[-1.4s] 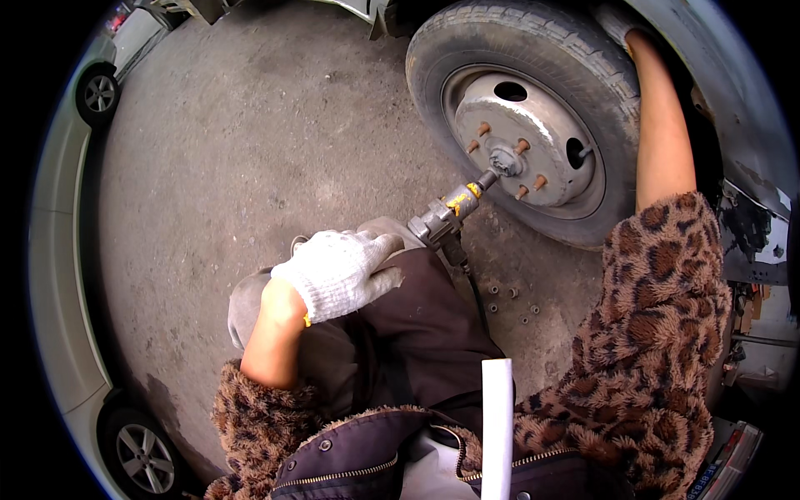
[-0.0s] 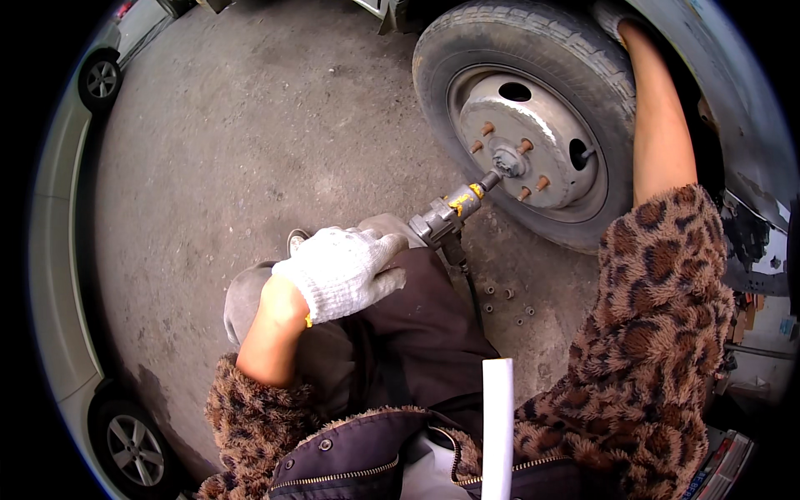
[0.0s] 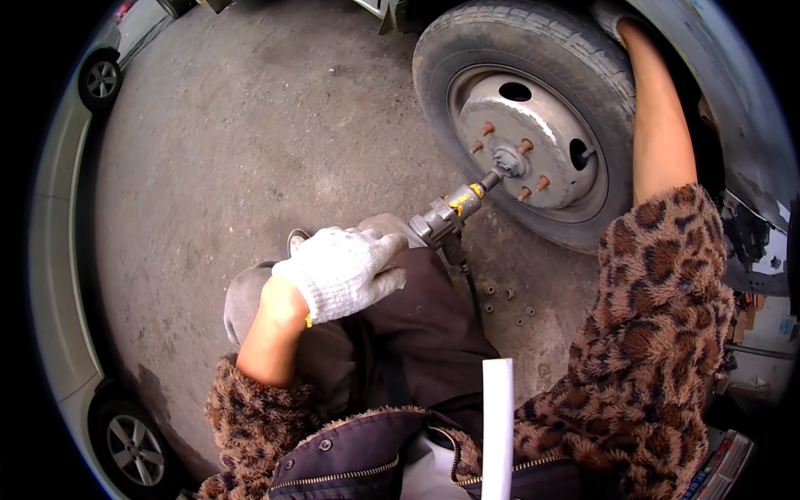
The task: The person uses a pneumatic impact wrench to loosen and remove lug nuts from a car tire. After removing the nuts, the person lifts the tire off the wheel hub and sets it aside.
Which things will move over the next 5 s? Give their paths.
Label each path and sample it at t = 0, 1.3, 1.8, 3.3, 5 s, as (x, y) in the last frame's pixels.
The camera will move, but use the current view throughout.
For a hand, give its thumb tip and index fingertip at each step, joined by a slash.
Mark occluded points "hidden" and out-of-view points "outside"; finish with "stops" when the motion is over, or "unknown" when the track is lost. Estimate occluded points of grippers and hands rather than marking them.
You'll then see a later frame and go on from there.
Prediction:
grey and yellow pneumatic impact wrench: (450, 212) (450, 212) (447, 209) (470, 211) (464, 219)
tire on silver steel rim: (528, 131) (528, 132) (536, 128) stops
left hand: (397, 276)/(391, 251) (395, 275)/(389, 251) (421, 267)/(420, 230) (462, 242)/(448, 196) (476, 152)/(479, 151)
right hand: outside outside (626, 128)/(665, 108) (614, 77)/(656, 69) (651, 96)/(665, 93)

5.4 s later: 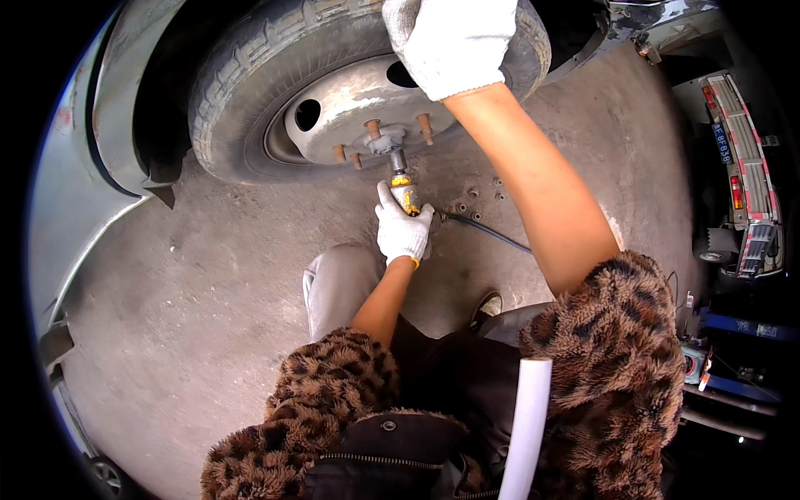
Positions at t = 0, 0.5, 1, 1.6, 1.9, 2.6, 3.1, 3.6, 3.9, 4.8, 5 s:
grey and yellow pneumatic impact wrench: (406, 203) (408, 215) (416, 224) (413, 222) (408, 222) (405, 222) (409, 220) stops
left hand: (427, 209)/(377, 184) (422, 206)/(390, 180) (414, 203)/(400, 193) (402, 154)/(396, 158) stops
right hand: outside (460, 237)/(437, 227) (433, 239)/(437, 223) (425, 239)/(425, 221) (419, 236)/(416, 218) (416, 229)/(411, 217) (427, 223)/(422, 212) stops

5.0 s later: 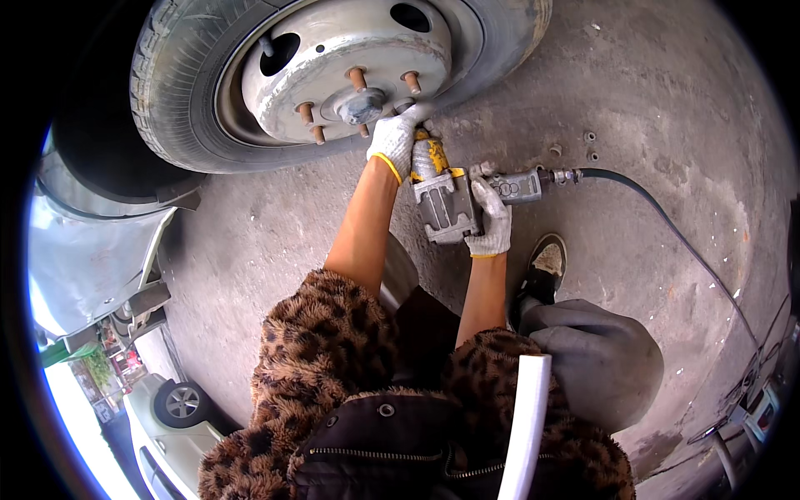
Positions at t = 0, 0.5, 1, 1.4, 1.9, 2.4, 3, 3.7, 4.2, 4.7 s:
right hand: (475, 187)/(471, 171) (473, 188)/(471, 171) (470, 190)/(472, 175) (474, 188)/(474, 174) (475, 185)/(475, 169) (473, 186)/(479, 169) (476, 185)/(473, 171) (473, 187)/(473, 171) (462, 201)/(471, 175) (471, 192)/(471, 173)

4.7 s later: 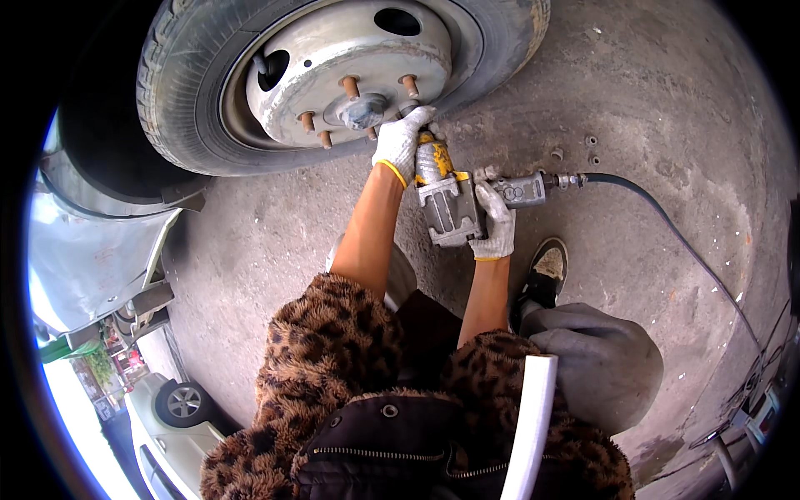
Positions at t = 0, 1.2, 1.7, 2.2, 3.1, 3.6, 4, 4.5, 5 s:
tire on silver steel rim: (345, 70) (345, 70) (345, 70) (345, 70) (350, 64) (320, 61) (342, 61) stops
white cigarette with orange filter: (531, 425) (531, 425) (531, 425) (531, 425) (531, 425) (531, 425) (531, 425) (531, 425) (459, 463)
white work glove with yellow cuff: hidden hidden hidden hidden hidden hidden (451, 262) (414, 277) (323, 253)
left hand: (430, 110)/(427, 115) (430, 109)/(428, 114) (431, 109)/(429, 114) (392, 146)/(371, 141) (151, 48)/(144, 45) (191, 104)/(165, 95) (379, 186)/(400, 179) (354, 180)/(368, 207) (327, 261)/(333, 257)
right hand: (474, 195)/(474, 177) (476, 193)/(475, 175) (476, 190)/(476, 174) (478, 187)/(475, 172) (499, 182)/(477, 174) (549, 149)/(515, 151) (402, 214)/(398, 199) (355, 272)/(358, 225) (257, 416)/(203, 349)

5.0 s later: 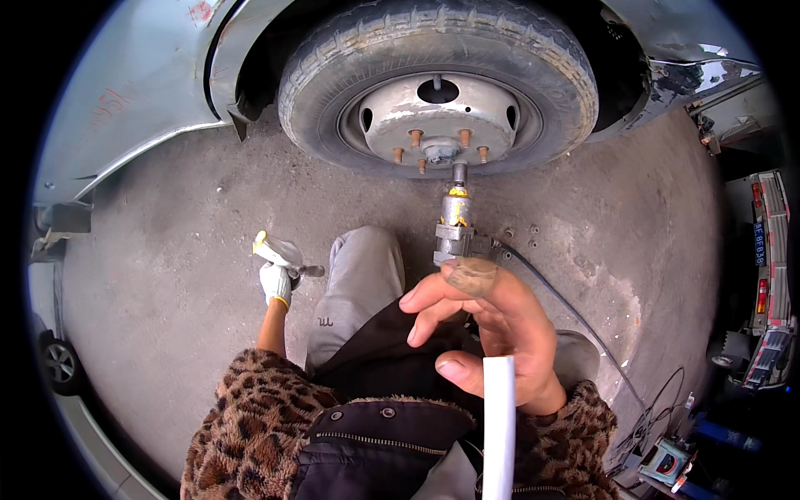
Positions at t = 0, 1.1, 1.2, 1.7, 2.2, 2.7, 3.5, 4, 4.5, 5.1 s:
white cigarette with orange filter: (499, 425) (326, 358) (347, 312) (520, 319) (681, 311) (727, 183) (718, 66) (687, 28) outside outside
white work glove with yellow cuff: (280, 252) (343, 264) (349, 276) (513, 239) (659, 205) (702, 121) (639, 58) (623, 17) (610, 7) hidden
left hand: (282, 262)/(288, 260) (356, 278)/(340, 285) (366, 292)/(349, 295) (391, 349)/(359, 326) (667, 219)/(649, 219) (704, 106)/(693, 110) (639, 55)/(637, 58) outside/(609, 5) outside/(602, 2) outside
right hand: (421, 369)/(420, 278) (379, 328)/(376, 315) (380, 317)/(387, 306) (517, 331)/(510, 327) (707, 303)/(699, 306) (745, 171)/(741, 173) (729, 61)/(728, 60) (695, 20)/(695, 18) outside outside

